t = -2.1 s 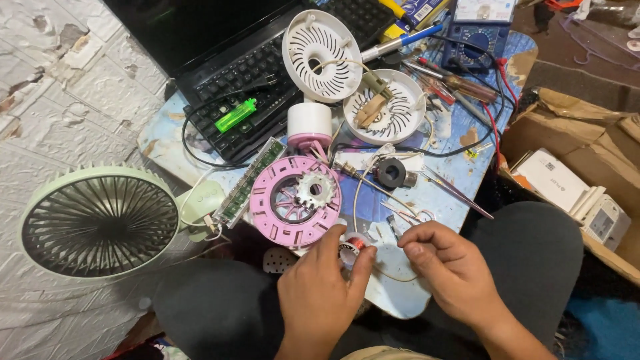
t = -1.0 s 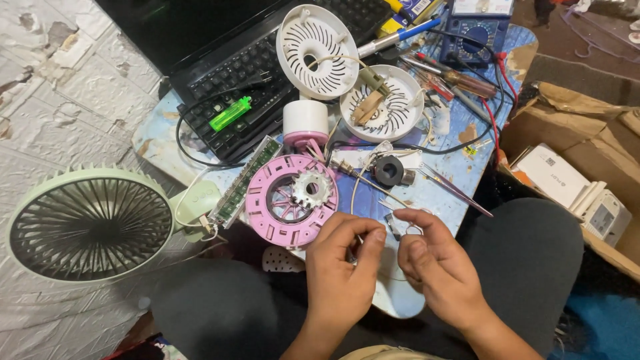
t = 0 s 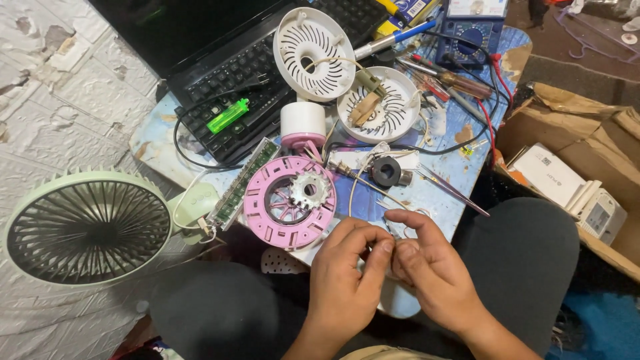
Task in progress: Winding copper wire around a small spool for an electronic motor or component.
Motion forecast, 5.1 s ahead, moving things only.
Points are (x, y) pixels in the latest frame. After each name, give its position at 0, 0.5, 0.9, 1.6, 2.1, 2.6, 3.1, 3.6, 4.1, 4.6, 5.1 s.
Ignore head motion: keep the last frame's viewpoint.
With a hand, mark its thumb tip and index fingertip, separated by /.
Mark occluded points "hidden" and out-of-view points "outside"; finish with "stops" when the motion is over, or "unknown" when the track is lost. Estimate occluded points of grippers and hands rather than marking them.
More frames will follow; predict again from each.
small spool of copper wire: (363, 258) (349, 251) (353, 255) (352, 257) (355, 253) (355, 237) (353, 242) (356, 256) (355, 251) (347, 251) (349, 250)
pinkish metal tweezers: (455, 192) (455, 192) (455, 192) (455, 192) (446, 184) (458, 181) (463, 331) (448, 332) (437, 332) (427, 333) hidden
left hand: (385, 242)/(390, 243) (368, 235)/(372, 239) (382, 238)/(388, 237) (385, 240)/(391, 240) (384, 245)/(387, 252) (377, 233)/(385, 240) (379, 237)/(381, 242) (388, 252)/(393, 253) (383, 249)/(390, 252) (374, 244)/(380, 247) (385, 249)/(393, 252)
right hand: (403, 246)/(386, 217) (413, 248)/(407, 250) (403, 249)/(398, 256) (397, 253)/(391, 257) (449, 193)/(453, 179) (461, 187)/(462, 181) (465, 332)/(473, 333) (432, 334)/(417, 320) (430, 329)/(429, 321) (439, 325)/(435, 321) (452, 270)/(437, 245)

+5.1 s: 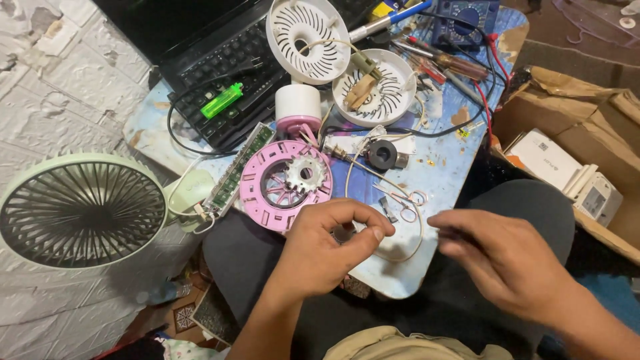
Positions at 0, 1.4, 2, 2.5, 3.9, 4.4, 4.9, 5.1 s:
pinkish metal tweezers: hidden (398, 226) (395, 221) (391, 227) (383, 229) (385, 226) hidden hidden
left hand: (380, 229)/(388, 233) (382, 233)/(385, 236) (373, 232)/(379, 235) (379, 237)/(376, 243) (375, 236)/(372, 239) (375, 235)/(373, 237) (375, 238)/(378, 235) (374, 230)/(377, 231)
right hand: (447, 249)/(432, 226) (418, 226)/(400, 216) (416, 226)/(404, 212) (419, 234)/(399, 216) (415, 243)/(389, 222) (410, 240)/(394, 221) (413, 259)/(397, 227) (426, 212)/(421, 190)

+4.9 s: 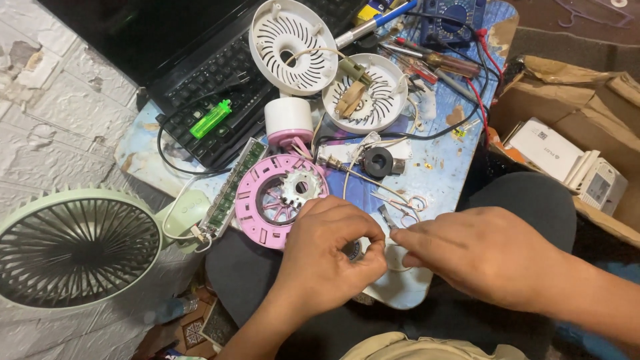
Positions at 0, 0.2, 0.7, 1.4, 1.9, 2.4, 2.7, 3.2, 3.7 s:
small spool of copper wire: (353, 249) (356, 244) (349, 250) (348, 248) (348, 248) (345, 253) (362, 269) (368, 273) (378, 286)
left hand: (375, 250)/(378, 247) (374, 241)/(376, 243) (363, 215)/(369, 213) (345, 227)/(352, 205) (368, 262)/(345, 215) (352, 269)/(342, 214) (362, 281)/(369, 238) (369, 285)/(375, 278) (376, 296)/(379, 260)
right hand: (415, 268)/(397, 237) (427, 217)/(419, 194) (425, 124)/(425, 115) (371, 226)/(352, 200) (401, 199)/(391, 193) (426, 168)/(416, 163) (428, 165)/(417, 157) (417, 184)/(410, 174) (423, 178)/(417, 170)

